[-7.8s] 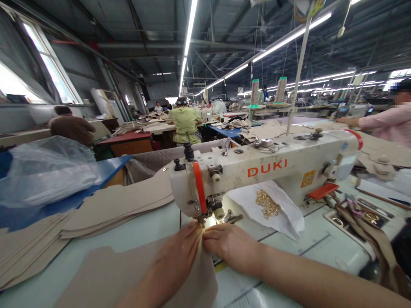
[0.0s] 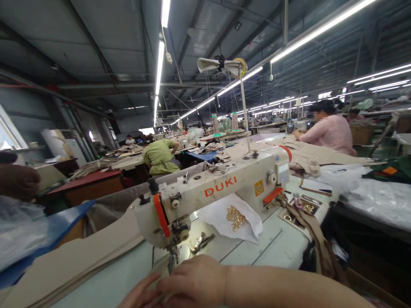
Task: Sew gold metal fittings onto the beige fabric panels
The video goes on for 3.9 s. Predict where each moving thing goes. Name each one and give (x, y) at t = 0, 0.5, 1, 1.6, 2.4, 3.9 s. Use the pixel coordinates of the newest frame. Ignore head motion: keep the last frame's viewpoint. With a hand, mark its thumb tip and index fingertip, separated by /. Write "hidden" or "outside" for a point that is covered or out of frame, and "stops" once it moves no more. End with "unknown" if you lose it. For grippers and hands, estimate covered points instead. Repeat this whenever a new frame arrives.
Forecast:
beige fabric panel: (154, 289) (155, 273) (146, 303) outside outside outside
right hand: outside/(158, 287) (168, 291)/(174, 287) (180, 289)/(177, 283) (235, 215)/(233, 218) unknown

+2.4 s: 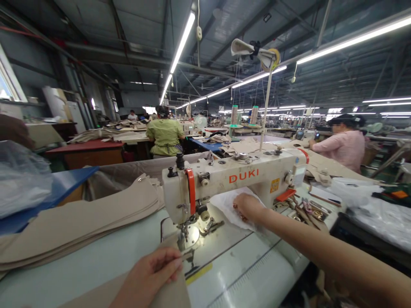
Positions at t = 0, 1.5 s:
beige fabric panel: (145, 293) outside

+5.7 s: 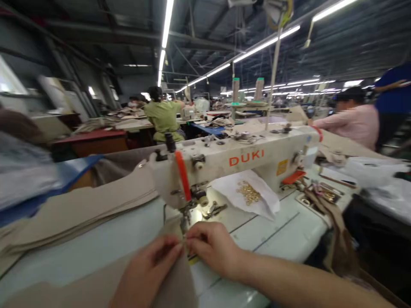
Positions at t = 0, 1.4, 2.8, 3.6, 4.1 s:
small gold metal fitting: (185, 240) (182, 260) (181, 241) (183, 243) (180, 246)
right hand: (187, 244)/(183, 247) (190, 258)/(189, 265) (183, 241)/(181, 250) (195, 260)/(191, 258) (182, 275)/(185, 269)

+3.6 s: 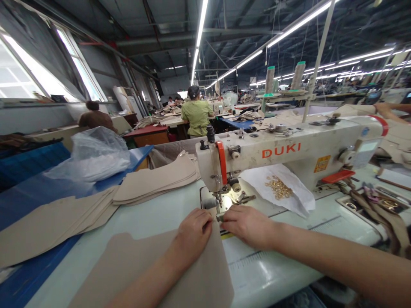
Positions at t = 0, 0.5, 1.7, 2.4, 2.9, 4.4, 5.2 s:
beige fabric panel: (151, 269) (151, 266) (153, 261) (151, 261) (164, 241) (161, 243) (163, 238)
left hand: (208, 221)/(212, 227) (210, 221)/(212, 228) (213, 219)/(215, 226) (212, 223)/(219, 222) (218, 209)/(223, 210) (214, 211)/(221, 204) (214, 211)/(220, 204)
right hand: (227, 232)/(223, 231) (217, 241)/(219, 237) (217, 243)/(222, 245) (218, 236)/(219, 234) (224, 222)/(225, 220) (224, 225)/(224, 224) (224, 221)/(223, 221)

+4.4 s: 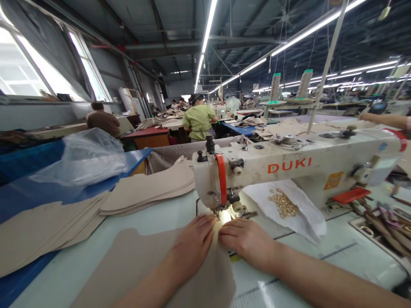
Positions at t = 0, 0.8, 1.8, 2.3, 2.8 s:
beige fabric panel: (148, 269) (151, 262) (137, 283) outside (84, 144)
left hand: (212, 230)/(220, 222) (211, 230)/(218, 221) (203, 244)/(213, 232) outside/(190, 295) (69, 191)/(85, 158)
right hand: (222, 248)/(223, 247) (222, 242)/(221, 242) (216, 260)/(216, 260) (214, 272)/(210, 272) (213, 263)/(205, 263)

